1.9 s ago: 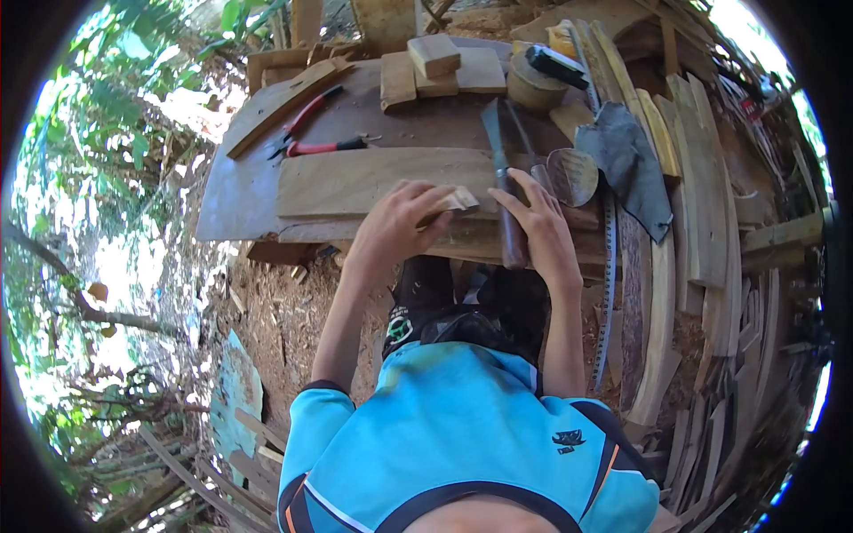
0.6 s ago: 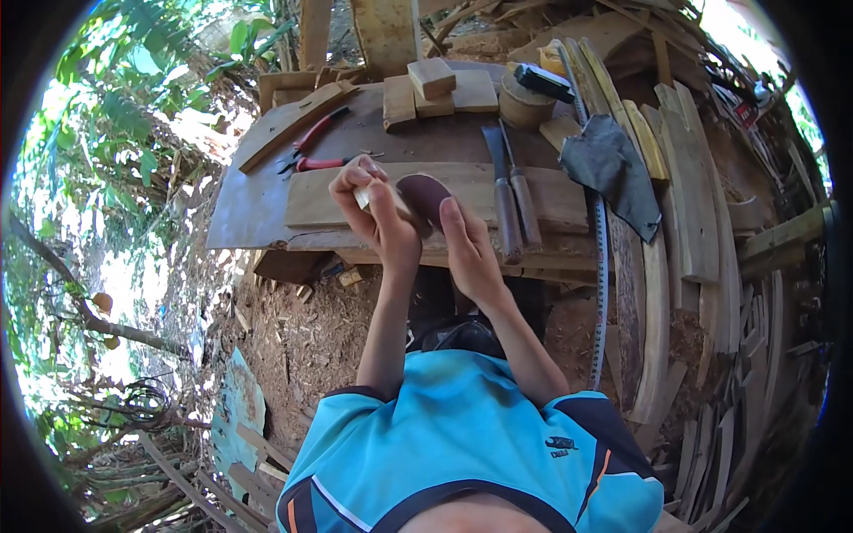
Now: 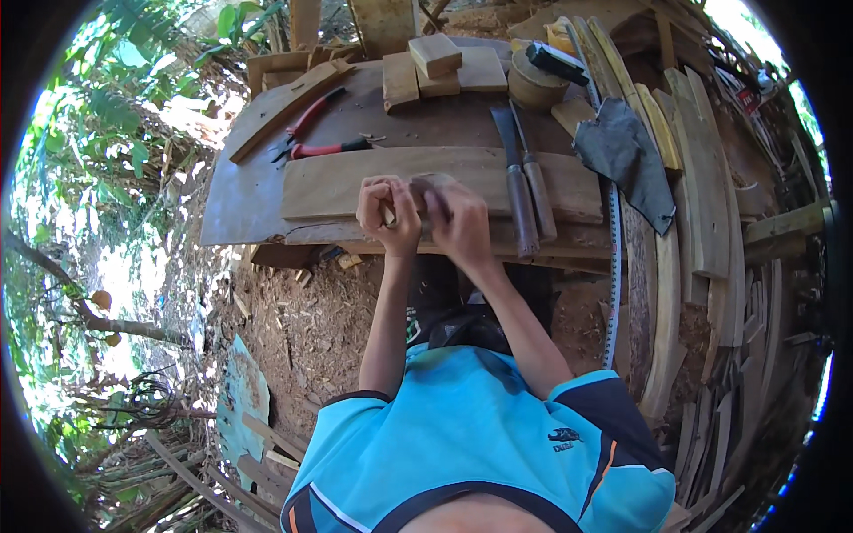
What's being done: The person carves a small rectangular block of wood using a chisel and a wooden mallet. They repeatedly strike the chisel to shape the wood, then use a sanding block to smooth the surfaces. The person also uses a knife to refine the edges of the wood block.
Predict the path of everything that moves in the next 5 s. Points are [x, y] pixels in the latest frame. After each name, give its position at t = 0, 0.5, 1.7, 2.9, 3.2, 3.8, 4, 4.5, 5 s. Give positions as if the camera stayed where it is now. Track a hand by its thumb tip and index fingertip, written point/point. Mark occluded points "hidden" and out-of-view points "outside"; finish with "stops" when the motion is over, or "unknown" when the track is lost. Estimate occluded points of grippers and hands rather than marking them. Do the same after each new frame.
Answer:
small notched wood block: [393, 209] [392, 196] [391, 176] [395, 186] [393, 192] [413, 176] [400, 177] [399, 183] [406, 181]
round sandpaper disc: [429, 193] [422, 168] [403, 169] [423, 186] [416, 188] [417, 163] [412, 161] [401, 153] [389, 146]
left hand: [393, 182]/[393, 195] [390, 176]/[388, 192] [366, 172]/[380, 143] [361, 161]/[378, 178] [363, 165]/[381, 170] [395, 168]/[402, 183] stops
right hand: [429, 191]/[430, 181] [425, 176]/[423, 178] [407, 184]/[399, 159] [424, 198]/[400, 206] [424, 198]/[406, 190] [421, 168]/[419, 132] [410, 177]/[411, 140] [410, 177]/[404, 139] [413, 188]/[393, 155]

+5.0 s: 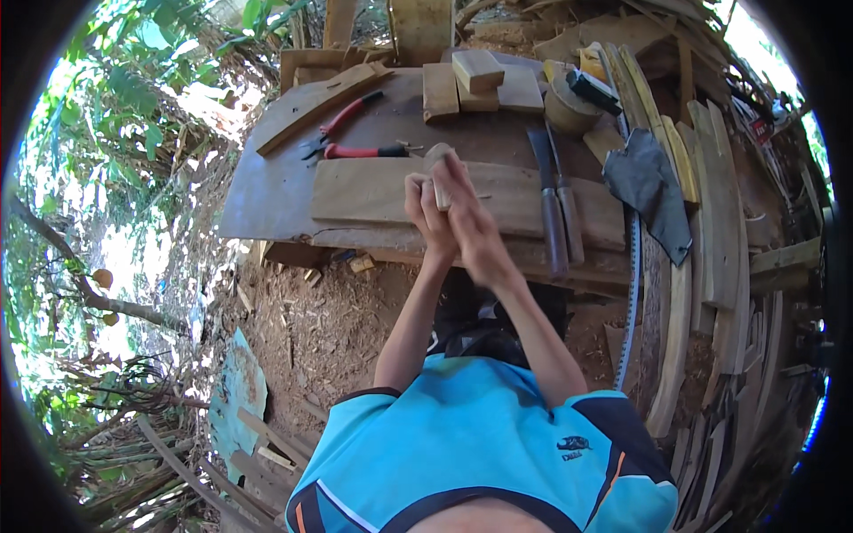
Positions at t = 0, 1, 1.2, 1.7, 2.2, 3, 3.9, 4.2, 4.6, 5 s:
small notched wood block: [441, 195] [452, 190] [459, 191] hidden hidden [468, 195] [476, 197] [479, 198] [478, 208] [477, 218]
round sandpaper disc: [439, 160] [460, 172] hidden hidden hidden hidden [445, 184] [491, 184] hidden hidden
left hand: [429, 185]/[437, 196] [437, 182]/[440, 190] [439, 189]/[439, 192] [436, 182]/[442, 168] [437, 176]/[443, 181] [448, 185]/[451, 200] [455, 183]/[461, 182] [461, 191]/[462, 187] [493, 169]/[465, 167] [452, 195]/[455, 185]
right hand: [456, 203]/[437, 169] [464, 151]/[440, 144] [467, 153]/[443, 130] [436, 191]/[422, 153] [445, 174]/[436, 144] [476, 180]/[454, 158] [455, 175]/[445, 153] [479, 175]/[480, 161] [463, 169]/[458, 143] [438, 196]/[435, 156]

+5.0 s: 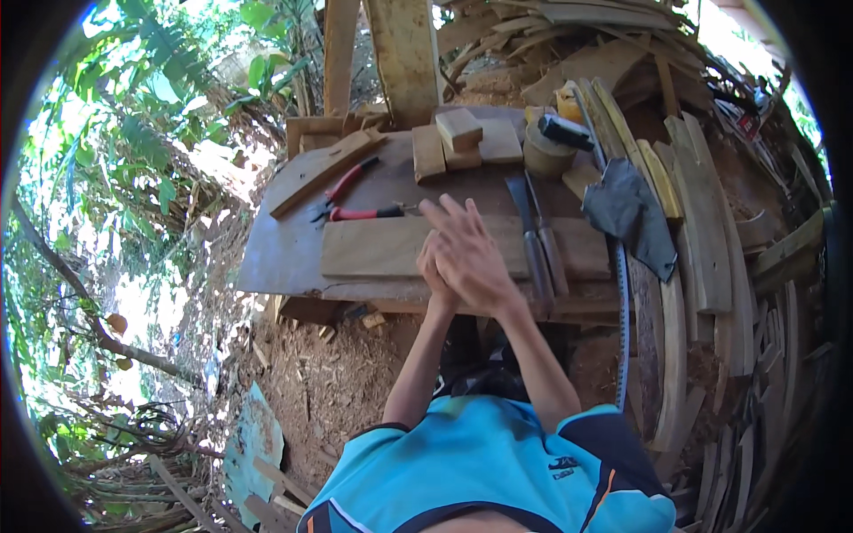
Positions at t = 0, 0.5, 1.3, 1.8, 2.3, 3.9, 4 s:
small notched wood block: [472, 264] [472, 276] [471, 246] [477, 246] [473, 244] hidden hidden
left hand: [447, 244]/[451, 235] [439, 226]/[449, 232] [453, 230]/[458, 244] [458, 223]/[468, 240] [467, 242]/[464, 232] [477, 266]/[474, 241] [478, 265]/[476, 242]
right hand: [433, 246]/[430, 210] [469, 222]/[456, 201] [477, 210]/[468, 183] [485, 201]/[467, 179] [499, 227]/[463, 216] [463, 269]/[436, 241] [465, 274]/[436, 247]

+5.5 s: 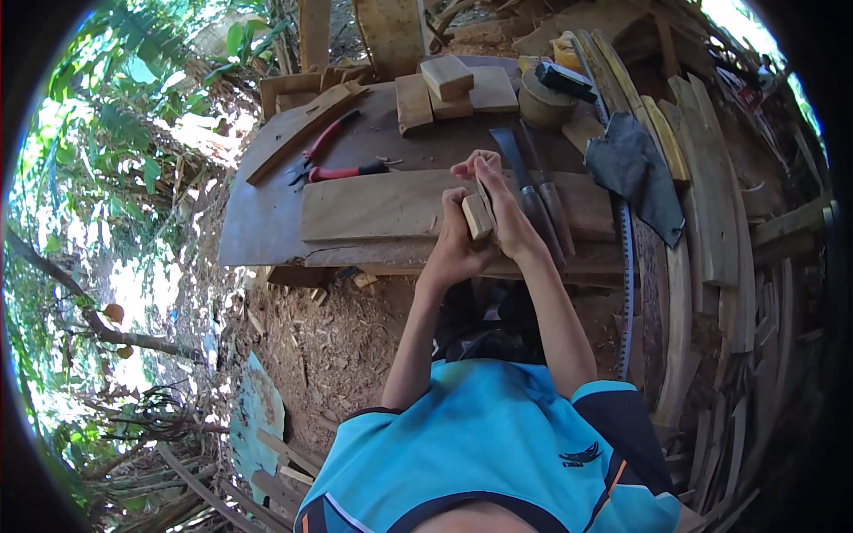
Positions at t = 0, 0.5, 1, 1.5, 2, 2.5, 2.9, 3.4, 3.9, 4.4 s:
small notched wood block: [476, 217] [469, 218] [469, 224] [475, 224] [469, 227] [460, 214] [407, 210] [420, 225] [421, 228] [424, 233]
round sandpaper disc: [485, 195] hidden hidden hidden hidden hidden [473, 210] [409, 236] [430, 220] [450, 206]
left hand: [491, 231]/[471, 196] [453, 207]/[460, 208] [451, 217]/[456, 213] [454, 216]/[458, 219] [450, 219]/[455, 223] [441, 204]/[453, 209] [418, 207]/[409, 190] [420, 252]/[414, 233] [423, 247]/[417, 233] [429, 244]/[426, 225]
right hand: [480, 158]/[464, 169] [459, 197]/[449, 157] [457, 200]/[447, 158] [459, 197]/[448, 157] [469, 222]/[460, 177] [456, 217]/[460, 174] [466, 217]/[464, 193] [416, 265]/[403, 234] [425, 249]/[413, 230] [441, 225]/[429, 210]

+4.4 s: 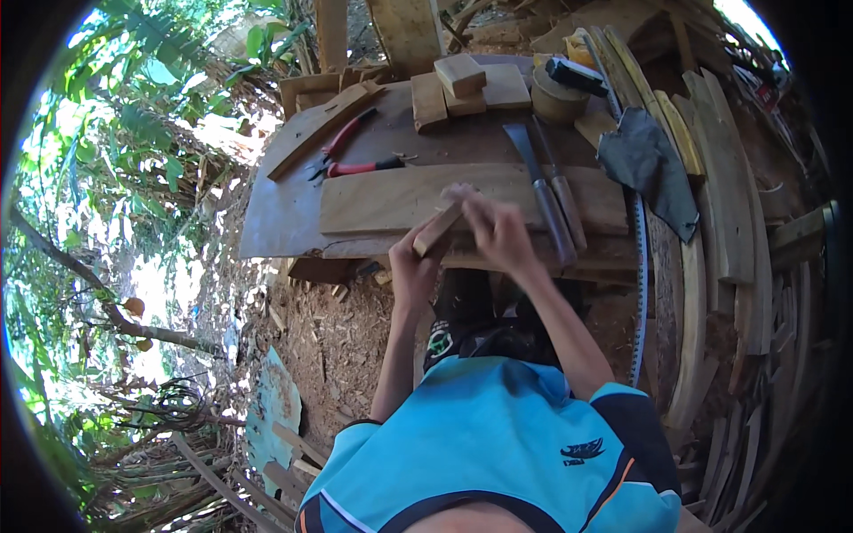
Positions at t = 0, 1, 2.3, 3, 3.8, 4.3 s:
small notched wood block: [437, 228] [445, 234] [458, 224] [459, 233] [427, 213] [458, 213]
round sandpaper disc: [460, 200] [511, 175] [480, 197] [482, 186] [552, 152] [581, 172]
narrow chisel with light wooden handle: [558, 180] [558, 180] [558, 180] [558, 180] [558, 180] [612, 161]
left hand: [441, 238]/[438, 220] [437, 240]/[436, 225] [466, 237]/[466, 217] [470, 257]/[452, 208] [427, 227]/[427, 194] [458, 233]/[455, 181]
right hand: [451, 218]/[440, 204] [511, 170]/[505, 173] [468, 230]/[458, 211] [468, 215]/[454, 181] [566, 131]/[562, 140] [622, 174]/[632, 157]

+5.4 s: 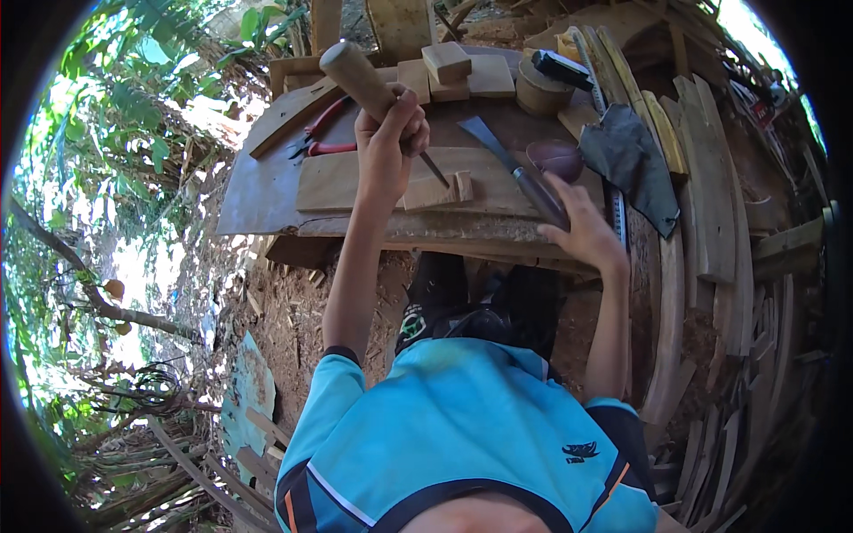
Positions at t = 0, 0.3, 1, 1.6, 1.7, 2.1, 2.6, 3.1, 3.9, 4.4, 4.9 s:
narrow chisel with light wooden handle: [393, 119] [392, 117] [385, 169] [373, 136] [378, 131] [379, 130] [379, 133] [405, 126] [448, 116] [447, 112] [437, 109]
wide chisel with dark handle: [520, 173] [535, 157] [524, 163] stops
thick rectangular wood block: [446, 63] [446, 63] [467, 58] [485, 153] [488, 157] [484, 153] [485, 153] [484, 153] [483, 153] [446, 15] [396, 26]
left hand: [414, 96]/[414, 94] [400, 96]/[401, 103] [409, 171]/[389, 170] [394, 124]/[384, 120] [391, 115]/[385, 113] [389, 114]/[384, 114] [385, 121]/[378, 118] [425, 111]/[414, 112] [481, 112]/[465, 112] [479, 106]/[466, 107] [466, 102]/[455, 102]
right hand: [547, 221]/[551, 182] [566, 184]/[576, 163] [446, 63]/[479, 56] [479, 162]/[505, 119] [482, 172]/[510, 128] [478, 169]/[508, 128] [478, 171]/[508, 129] [477, 171]/[506, 127] [482, 159]/[496, 117] outside outside

